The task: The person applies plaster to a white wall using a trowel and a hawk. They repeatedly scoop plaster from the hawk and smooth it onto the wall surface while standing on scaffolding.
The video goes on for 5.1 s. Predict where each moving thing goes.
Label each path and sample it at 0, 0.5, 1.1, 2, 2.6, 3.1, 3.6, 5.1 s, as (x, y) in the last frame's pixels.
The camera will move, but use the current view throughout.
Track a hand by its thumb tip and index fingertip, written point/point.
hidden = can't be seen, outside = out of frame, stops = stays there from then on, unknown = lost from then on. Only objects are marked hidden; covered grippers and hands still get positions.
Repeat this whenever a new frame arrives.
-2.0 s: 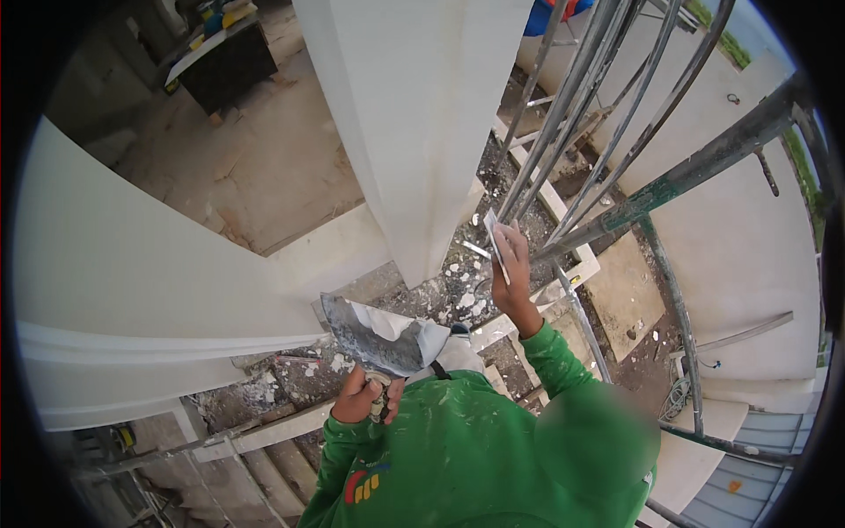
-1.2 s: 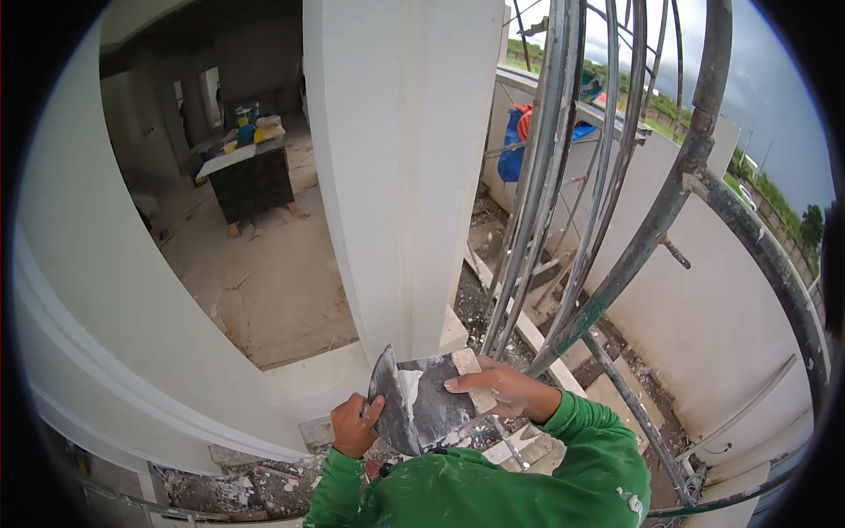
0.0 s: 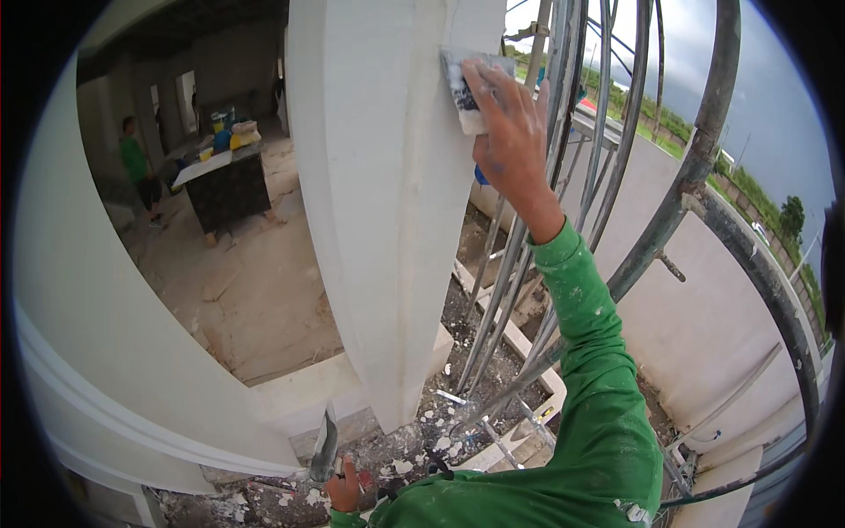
wide metal putty knife with handle: (325, 449) (344, 434) (321, 445) (342, 427) (318, 449) (318, 456) (335, 470) (373, 466)
rectangular steel scraper with wooden grip: (477, 87) outside (503, 48) (522, 44) (473, 147) (435, 317) (426, 380) (422, 388)
left hand: (345, 458)/(351, 464) (361, 447)/(358, 446) (345, 454)/(347, 459) (359, 440)/(358, 441) (346, 455)/(349, 454) (340, 468)/(341, 469) (351, 479)/(349, 479) (380, 487)/(379, 477)
right hand: (496, 119)/(472, 69) outside (515, 47)/(490, 3) (544, 84)/(521, 27) (475, 133)/(453, 93) (444, 331)/(425, 315) (423, 387)/(418, 381) (425, 387)/(425, 386)

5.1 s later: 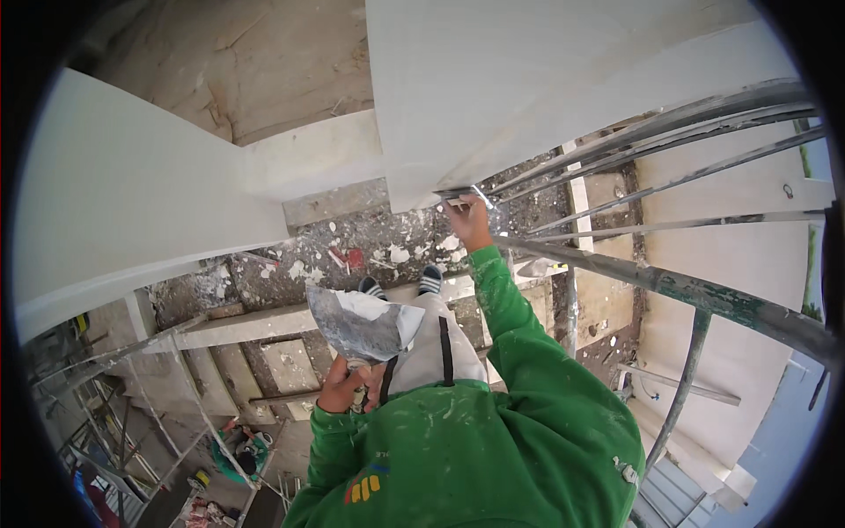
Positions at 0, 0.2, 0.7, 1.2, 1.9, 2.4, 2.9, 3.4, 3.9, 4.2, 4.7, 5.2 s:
wide metal putty knife with handle: (362, 327) (353, 323) (371, 318) (396, 373) (282, 351) (276, 366) (279, 335) (328, 298) (346, 330) (410, 379) (335, 357) (302, 325)
rectangular steel scraper with wooden grip: (459, 194) (484, 181) (791, 104) (467, 399) (488, 210) (454, 195) (490, 174) hidden hidden outside hidden hidden
left hand: (365, 369)/(367, 342) (350, 364)/(358, 338) (353, 363)/(363, 356) (333, 412)/(399, 379) (287, 398)/(290, 368) (288, 411)/(282, 375) (282, 382)/(290, 354) (319, 350)/(323, 335) (324, 379)/(351, 348) (329, 411)/(391, 391) (304, 417)/(339, 358) (291, 393)/(313, 336)
right hand: (463, 196)/(463, 193) (497, 184)/(493, 173) unknown

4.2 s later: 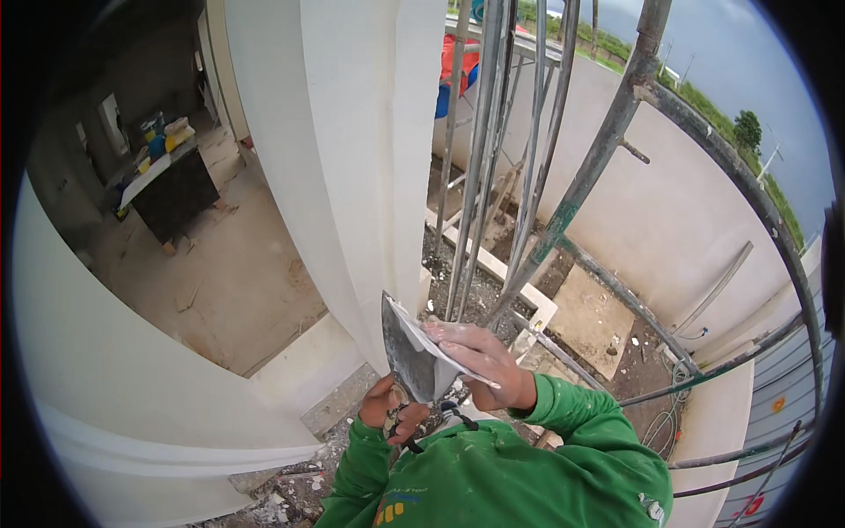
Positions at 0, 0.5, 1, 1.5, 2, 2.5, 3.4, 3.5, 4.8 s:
wide metal putty knife with handle: (412, 356) (372, 352) (354, 364) (363, 355) (365, 383) (368, 395) (429, 368) (418, 371) (376, 436)
rectangular steel scraper with wooden grip: (442, 351) (536, 12) (474, 65) (427, 114) (405, 255) (408, 318) (452, 351) (437, 351) (409, 289)
left hand: (386, 396)/(413, 378) (373, 397)/(376, 363) (363, 403)/(363, 375) (365, 393)/(366, 369) (367, 410)/(369, 394) (373, 413)/(370, 402) (414, 391)/(429, 389) (406, 397)/(422, 380) (394, 462)/(383, 443)
right hand: (467, 352)/(451, 326) (549, 35)/(548, 3) outside (438, 139)/(414, 113) (414, 267)/(399, 259) (412, 327)/(402, 319) (463, 362)/(444, 337) (463, 357)/(441, 337) (418, 280)/(410, 277)

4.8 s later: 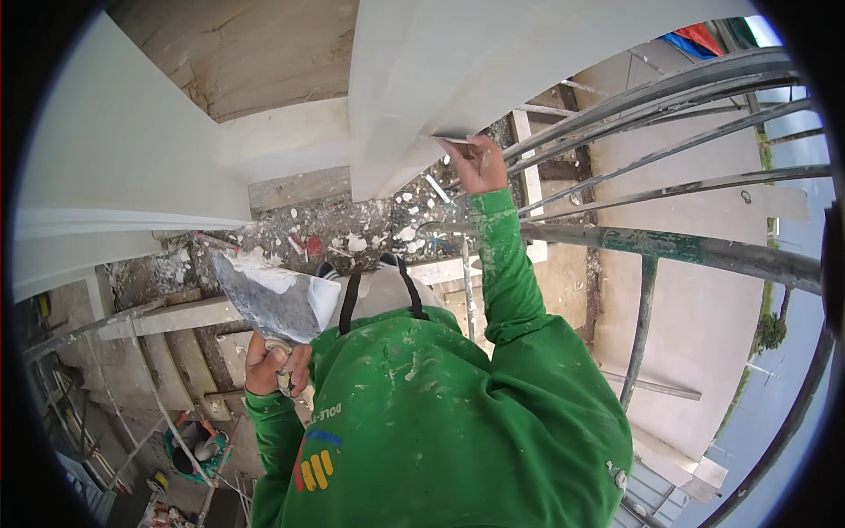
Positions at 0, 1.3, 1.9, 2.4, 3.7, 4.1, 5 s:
wide metal putty knife with handle: (277, 300) (379, 298) (391, 266) (424, 255) (289, 272) (277, 248) (327, 285)
rectangular steel scraper with wooden grip: (453, 139) (434, 306) (466, 299) (472, 222) (352, 258) (476, 214) (462, 167)
left hand: (277, 350)/(280, 312) (341, 280)/(374, 276) (364, 283)/(374, 298) (408, 280)/(412, 287) (265, 319)/(296, 277) (269, 301)/(275, 305) (344, 337)/(337, 332)
right hand: (472, 139)/(466, 127) (443, 295)/(420, 274) (481, 301)/(486, 275) (476, 243)/(481, 205) (373, 281)/(343, 242) (493, 223)/(481, 236) (460, 172)/(464, 161)

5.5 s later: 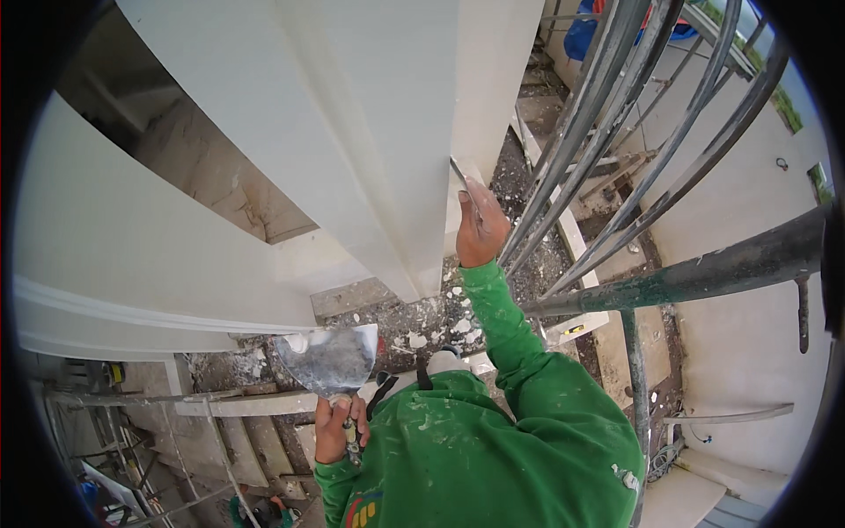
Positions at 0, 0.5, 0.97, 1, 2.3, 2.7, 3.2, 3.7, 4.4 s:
wide metal putty knife with handle: (329, 360) (320, 339) (325, 342) (324, 343) (324, 351) (399, 366) (316, 360) (317, 349) (301, 342)
rectangular steel scraper with wooden grip: (461, 177) outside hidden hidden (528, 243) (494, 342) (460, 227) hidden hidden
left hand: (343, 399)/(346, 385) (332, 379)/(341, 385) (343, 380)/(347, 384) (344, 381)/(347, 385) (342, 390)/(347, 372) (368, 402)/(379, 399) (303, 395)/(312, 392) (303, 380)/(310, 362) (298, 379)/(304, 365)
right hand: (462, 192)/(467, 176) outside unknown

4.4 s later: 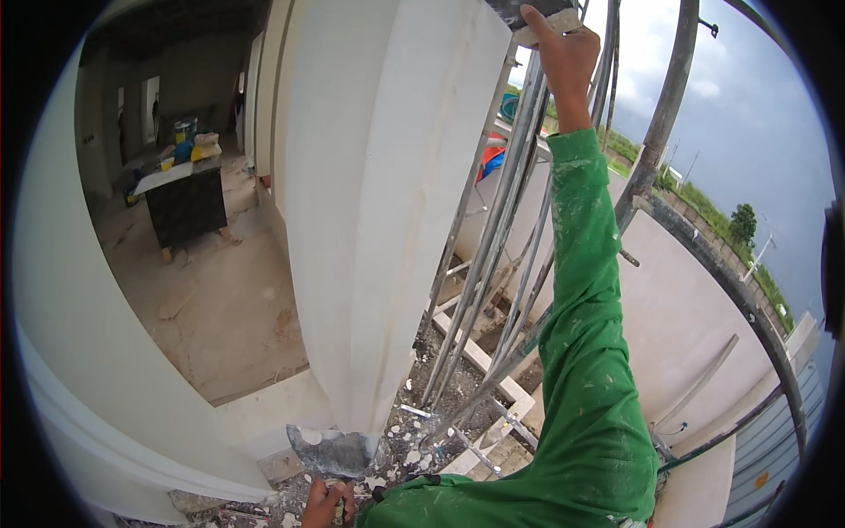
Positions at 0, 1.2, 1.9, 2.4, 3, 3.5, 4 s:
wide metal putty knife with handle: (331, 453) (338, 463) (385, 452) (365, 453) (341, 473) (350, 469) (342, 476)
rectangular steel scraper with wooden grip: (535, 13) (465, 199) (430, 436) (467, 230) (450, 260) (437, 285) (432, 309)
left hand: (340, 485)/(337, 475) (348, 493)/(351, 492) (360, 485)/(382, 461) (359, 484)/(371, 468) (347, 506)/(347, 494) (355, 499)/(360, 488) (350, 507)/(351, 492)
right hand: (530, 15)/(536, 26) (462, 219)/(473, 229) (441, 437)/(424, 426) (465, 246)/(470, 252) (447, 272)/(454, 267) (435, 293)/(443, 294) (428, 319)/(434, 321)

